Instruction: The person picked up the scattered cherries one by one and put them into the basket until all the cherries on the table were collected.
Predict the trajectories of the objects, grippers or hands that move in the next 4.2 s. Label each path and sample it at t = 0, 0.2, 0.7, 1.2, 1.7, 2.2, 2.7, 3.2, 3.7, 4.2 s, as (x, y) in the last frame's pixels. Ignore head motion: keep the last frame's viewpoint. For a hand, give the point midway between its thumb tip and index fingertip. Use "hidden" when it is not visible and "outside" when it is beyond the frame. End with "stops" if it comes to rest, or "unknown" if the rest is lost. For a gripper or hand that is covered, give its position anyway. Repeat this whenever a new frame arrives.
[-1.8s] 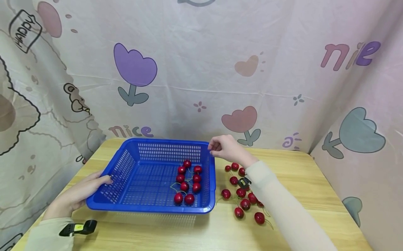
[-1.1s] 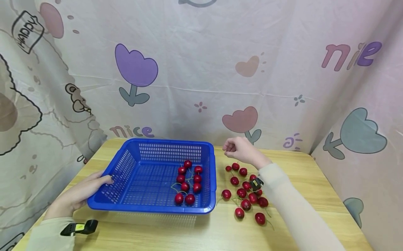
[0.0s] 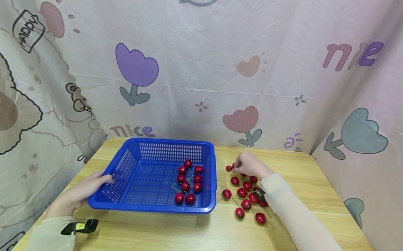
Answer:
small red cherry: (229, 169) (229, 169) (229, 169) (227, 169) (227, 169) (226, 169) (226, 166) (227, 162) (226, 155) (221, 149)
right hand: (231, 173) (231, 174) (230, 176) (229, 177) (230, 177) (229, 174) (229, 171) (231, 166) (232, 159) (226, 153)

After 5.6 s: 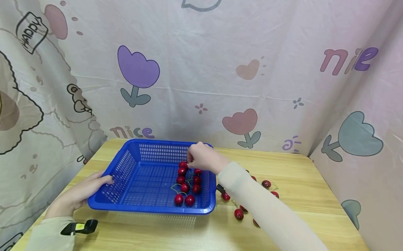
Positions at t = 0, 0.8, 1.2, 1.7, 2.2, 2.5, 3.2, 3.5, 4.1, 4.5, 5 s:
small red cherry: (183, 165) (177, 173) (172, 177) (170, 183) stops
right hand: (185, 166) (178, 173) (174, 177) (175, 176) (186, 164) (195, 159) (212, 157) (222, 158) (237, 160) (240, 162) (239, 166)

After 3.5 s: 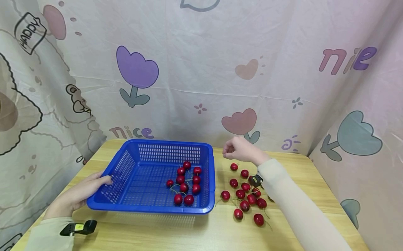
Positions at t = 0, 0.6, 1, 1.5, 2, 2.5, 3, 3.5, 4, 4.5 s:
red cherry: (234, 167) (234, 167) (234, 167) (234, 167) (234, 167) (233, 166) (235, 165) (236, 162) (232, 159) (224, 155)
right hand: (221, 157) (236, 160) (240, 162) (238, 166) (237, 169) (237, 168) (238, 165) (238, 162) (235, 159) (226, 155)

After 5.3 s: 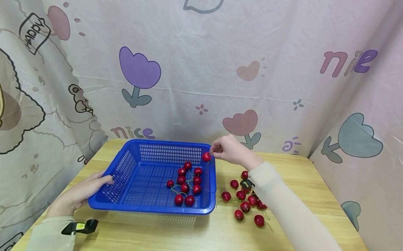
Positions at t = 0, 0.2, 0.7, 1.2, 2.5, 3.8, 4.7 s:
red cherry: (207, 157) (201, 159) (185, 167) (176, 179) (170, 201) stops
right hand: (208, 156) (202, 157) (184, 166) (174, 176) (168, 182) (212, 169) (215, 196)

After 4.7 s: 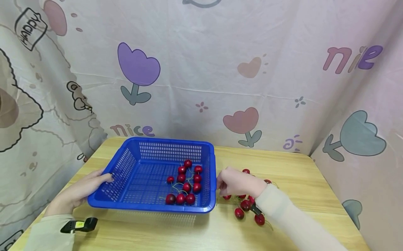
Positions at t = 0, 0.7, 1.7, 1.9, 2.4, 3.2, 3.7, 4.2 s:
red cherry: (227, 197) hidden hidden hidden hidden (230, 190) (235, 178) (236, 170)
right hand: (215, 195) (216, 203) (222, 202) (222, 201) (219, 195) (222, 185) (227, 175) (230, 164)

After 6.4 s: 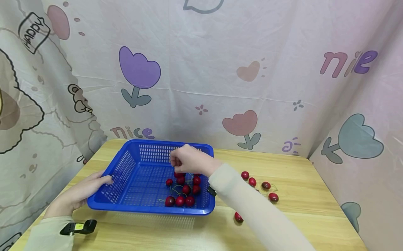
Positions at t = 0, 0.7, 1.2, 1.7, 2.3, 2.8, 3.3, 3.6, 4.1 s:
red cherry: (178, 175) (165, 183) (158, 200) stops
right hand: (170, 170) (157, 181) (156, 183) (163, 178) (184, 168) (202, 171) (216, 180) (223, 189) (232, 198)

